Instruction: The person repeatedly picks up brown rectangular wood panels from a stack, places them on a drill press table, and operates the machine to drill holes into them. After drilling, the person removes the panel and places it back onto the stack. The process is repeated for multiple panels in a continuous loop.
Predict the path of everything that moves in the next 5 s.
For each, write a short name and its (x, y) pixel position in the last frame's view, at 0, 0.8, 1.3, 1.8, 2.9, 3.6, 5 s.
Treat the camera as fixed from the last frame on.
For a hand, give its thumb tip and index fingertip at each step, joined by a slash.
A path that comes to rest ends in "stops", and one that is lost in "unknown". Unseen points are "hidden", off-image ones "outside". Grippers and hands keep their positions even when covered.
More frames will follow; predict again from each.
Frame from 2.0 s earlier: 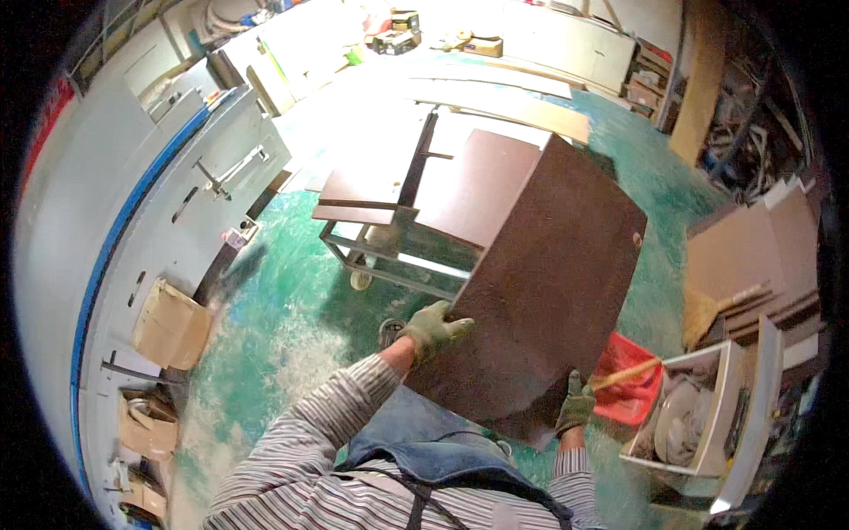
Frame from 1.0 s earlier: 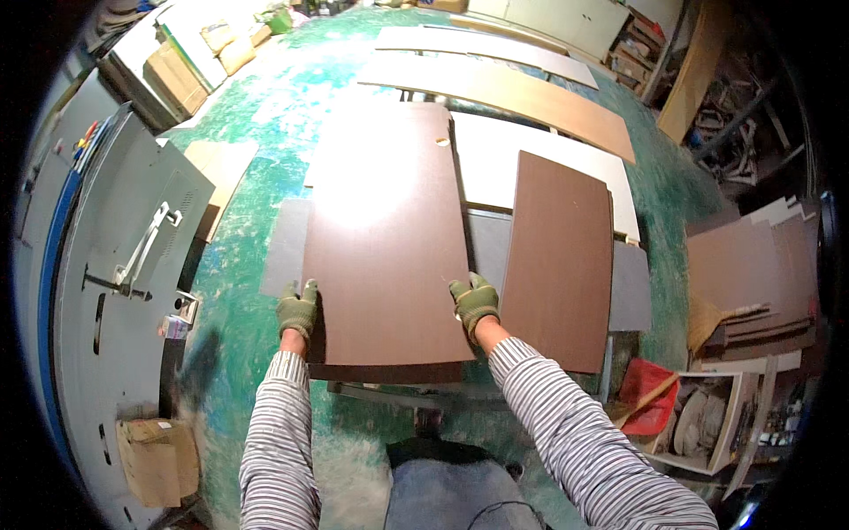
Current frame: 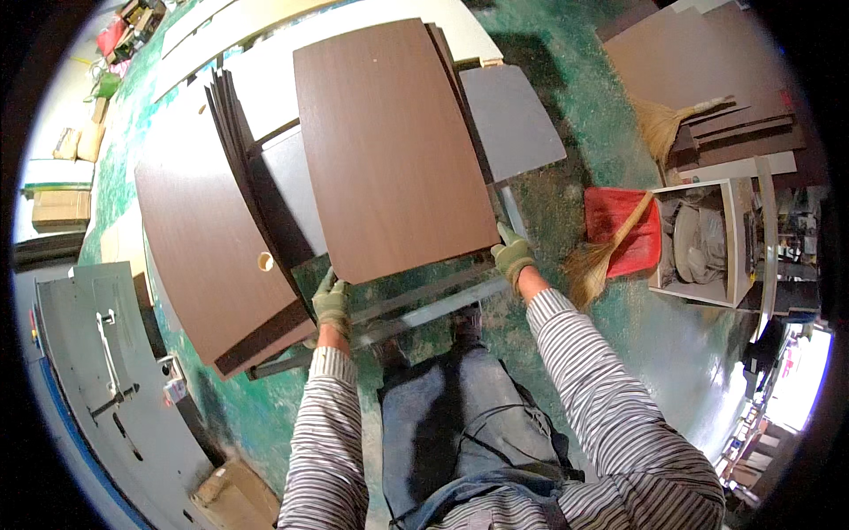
brown rectangular wood panel: (391, 146) (391, 146) (391, 146) (391, 154) (422, 232) (532, 166) outside
left hand: (342, 278)/(335, 267) (350, 364)/(352, 356) (355, 333)/(360, 325) (352, 289)/(357, 287) (375, 308)/(374, 308) (375, 291)/(399, 314) unknown
right hand: (495, 247)/(499, 226) (370, 311)/(368, 277) (439, 300)/(436, 286) (484, 236)/(506, 219) (541, 238)/(548, 226) (633, 380)/(619, 377) outside

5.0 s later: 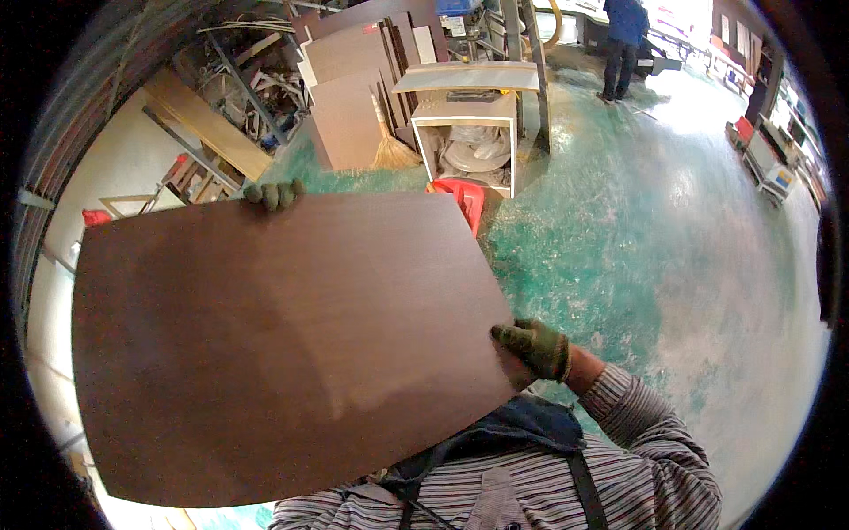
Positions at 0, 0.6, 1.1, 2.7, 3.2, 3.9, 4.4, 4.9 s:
brown rectangular wood panel: (279, 338) (330, 196) (323, 239) (356, 199) (370, 199) (408, 218) (402, 226) (428, 216)
left hand: (260, 290)/(273, 267) (267, 322)/(272, 305) (268, 339)/(274, 317) (308, 276)/(306, 277) (342, 276)/(337, 274) (403, 300)/(405, 291) (421, 309)/(420, 285) (437, 318)/(441, 304)
right hand: (500, 324)/(488, 332) (480, 288)/(478, 264) (445, 317)/(440, 291) (442, 357)/(429, 336) (539, 252)/(540, 236) (631, 253)/(612, 243) (615, 229)/(644, 208) (330, 219)/(318, 173)

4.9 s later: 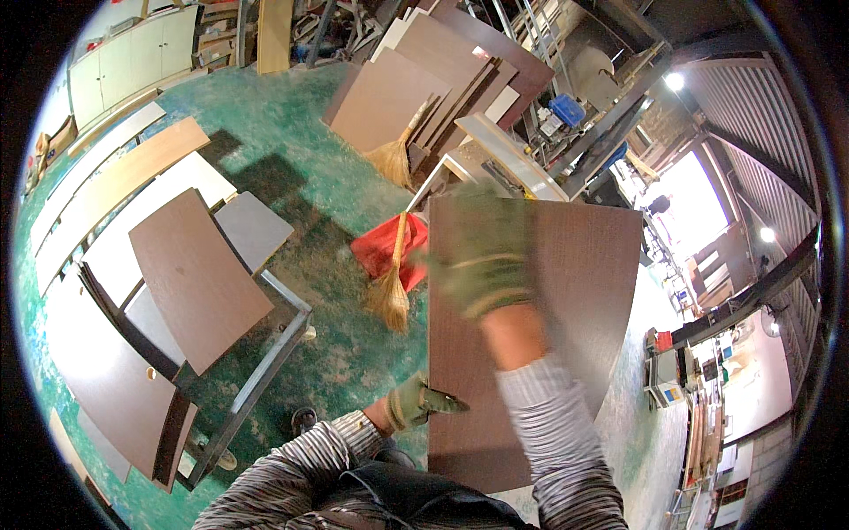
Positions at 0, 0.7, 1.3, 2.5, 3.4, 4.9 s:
brown rectangular wood panel: (531, 338) (451, 298) (494, 289) (558, 177) (554, 191) (261, 454)
left hand: (438, 404)/(453, 396) (386, 391)/(389, 376) (364, 316)/(374, 297) (495, 215)/(499, 197) (495, 223)/(499, 199) (289, 528)/(291, 529)
right hand: (419, 253)/(449, 196) (592, 404)/(601, 393) (603, 403)/(584, 388) (515, 228)/(527, 194) (584, 222)/(599, 192) (331, 341)/(323, 339)

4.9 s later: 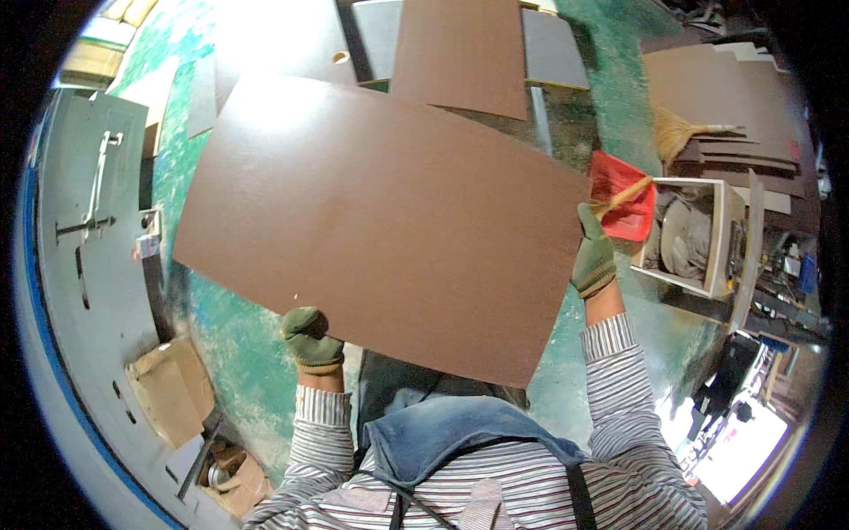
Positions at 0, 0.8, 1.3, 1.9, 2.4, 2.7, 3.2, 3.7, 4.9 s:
brown rectangular wood panel: (385, 225) (377, 202) (582, 267) (747, 208) (758, 250) (742, 271) (730, 308) (731, 310) (736, 291)
left hand: (311, 313)/(311, 316) (293, 294)/(288, 277) (398, 118)/(417, 69) (764, 161)/(752, 132) (776, 170)/(773, 165) (753, 192)/(750, 191) (745, 251)/(744, 243) (747, 267)/(755, 264) (752, 259)/(756, 252)
right hand: (582, 209)/(568, 198) (627, 208)/(596, 191) (703, 383)/(685, 379) (692, 336)/(671, 332) (710, 349)/(701, 348) (703, 371)/(691, 372) (695, 386)/(688, 387) (700, 381)/(693, 382) (709, 372)/(701, 373)

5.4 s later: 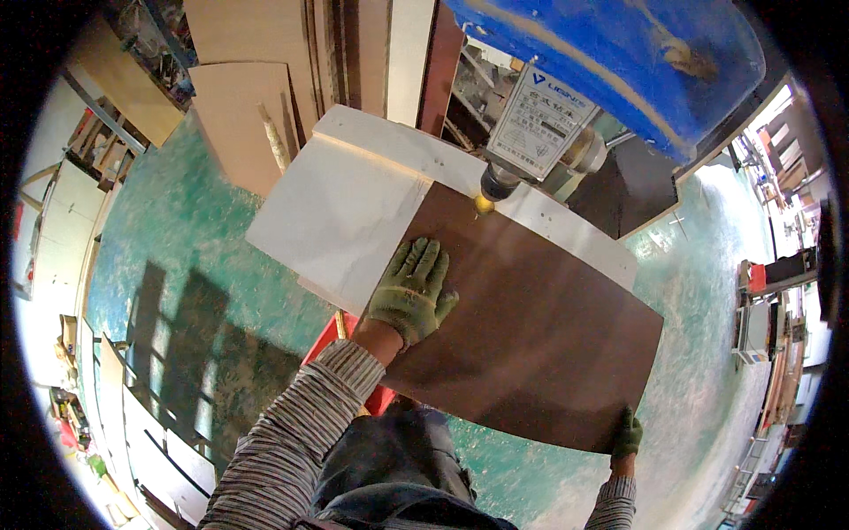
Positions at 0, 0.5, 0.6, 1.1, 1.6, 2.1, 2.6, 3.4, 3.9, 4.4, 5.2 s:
brown rectangular wood panel: (520, 318) (527, 316) (528, 316) (529, 322) (525, 327) (511, 328) (508, 331) (525, 331) (528, 330) (433, 293) (375, 256)
drill press feed lever with black knob: hidden hidden hidden hidden (684, 152) (599, 205) (590, 203) (664, 127) stops
right hand: (629, 408)/(618, 416) (630, 406)/(619, 414) (630, 407)/(620, 415) (642, 379)/(655, 373) (699, 117)/(699, 88) (586, 218)/(587, 224) (600, 206)/(590, 209) (689, 203)/(704, 167) (615, 431)/(602, 439) (531, 413)/(517, 413) (419, 381)/(410, 385)

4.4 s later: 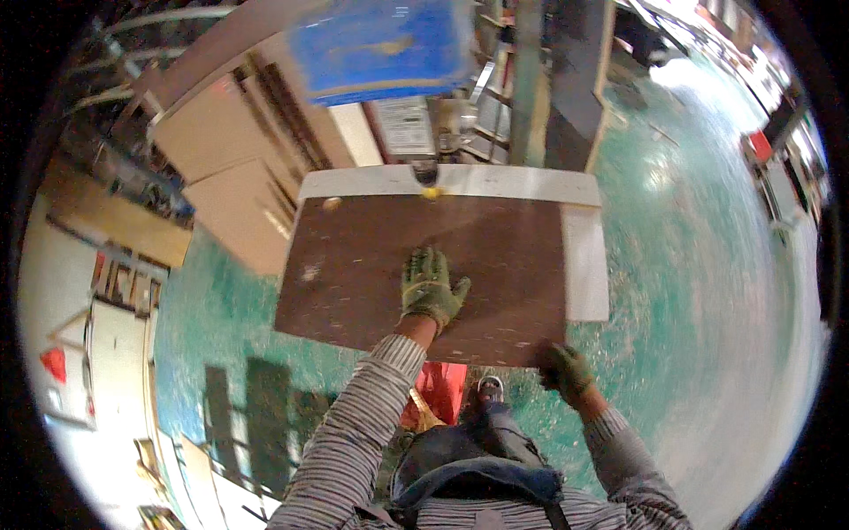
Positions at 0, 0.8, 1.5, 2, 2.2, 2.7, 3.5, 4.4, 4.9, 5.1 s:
brown rectangular wood panel: (424, 276) (370, 265) (371, 265) (371, 264) (370, 265) (357, 274) (351, 270) stops
drill press feed lever with black knob: (483, 79) (483, 79) (483, 79) (483, 79) (483, 79) (483, 79) (500, 140) (495, 154) (502, 143) hidden
left hand: (455, 279)/(431, 251) (390, 272)/(359, 247) unknown
right hand: (553, 345)/(543, 351) (440, 349)/(437, 357) (449, 350)/(442, 354) (446, 349)/(441, 354) (445, 351)/(441, 357) (518, 46)/(522, 23) (497, 158)/(496, 167) (488, 164)/(496, 167) (508, 149)/(507, 137) (502, 145)/(495, 120)

